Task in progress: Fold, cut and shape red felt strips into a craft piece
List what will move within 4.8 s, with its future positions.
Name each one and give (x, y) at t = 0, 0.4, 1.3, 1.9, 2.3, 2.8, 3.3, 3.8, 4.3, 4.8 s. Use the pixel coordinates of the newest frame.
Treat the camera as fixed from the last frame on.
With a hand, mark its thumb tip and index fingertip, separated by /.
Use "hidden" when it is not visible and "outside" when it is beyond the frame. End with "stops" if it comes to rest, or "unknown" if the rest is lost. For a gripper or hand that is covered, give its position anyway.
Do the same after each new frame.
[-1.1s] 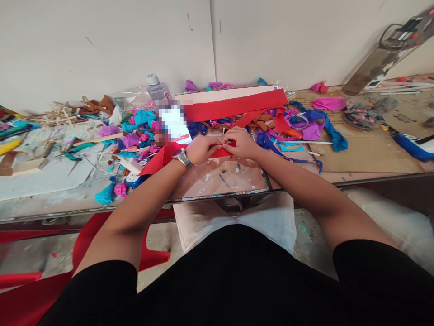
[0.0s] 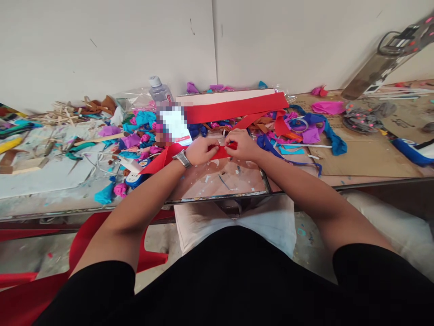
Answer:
red felt strip: (220, 154) (220, 153) (220, 157) (218, 157) (217, 158) (217, 158) (212, 158) stops

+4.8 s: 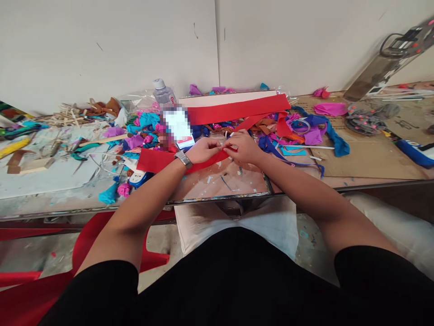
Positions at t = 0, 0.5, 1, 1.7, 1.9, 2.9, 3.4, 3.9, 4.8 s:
red felt strip: (214, 159) (219, 157) (223, 156) (222, 157) (221, 157) (218, 155) (220, 156) stops
left hand: (223, 148)/(218, 154) (223, 149)/(220, 153) (223, 149)/(222, 153) (223, 152)/(223, 155) (224, 151)/(222, 155) (211, 147)/(213, 150) (216, 151)/(219, 152) (221, 151)/(221, 155) (221, 152)/(221, 153)

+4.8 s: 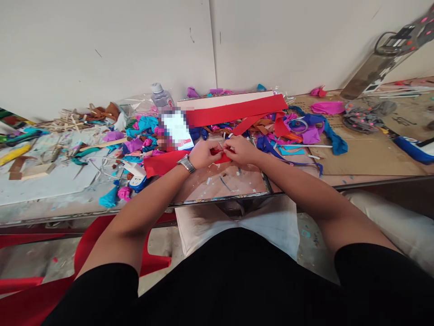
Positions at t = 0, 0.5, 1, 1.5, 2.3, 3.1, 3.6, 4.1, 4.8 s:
red felt strip: (221, 159) (220, 158) (216, 161) (214, 162) (212, 161) (212, 160) (212, 160) (219, 155) (219, 156)

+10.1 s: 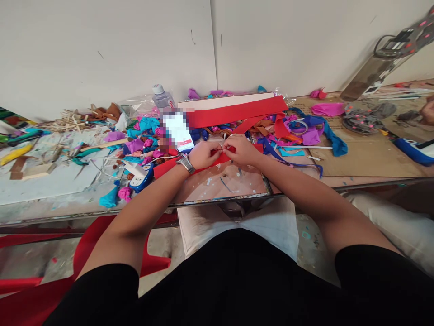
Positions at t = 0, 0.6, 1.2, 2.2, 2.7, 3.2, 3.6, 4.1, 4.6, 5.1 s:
red felt strip: (220, 159) (218, 159) (217, 158) (213, 165) (212, 164) (211, 163) (212, 163) (217, 160) stops

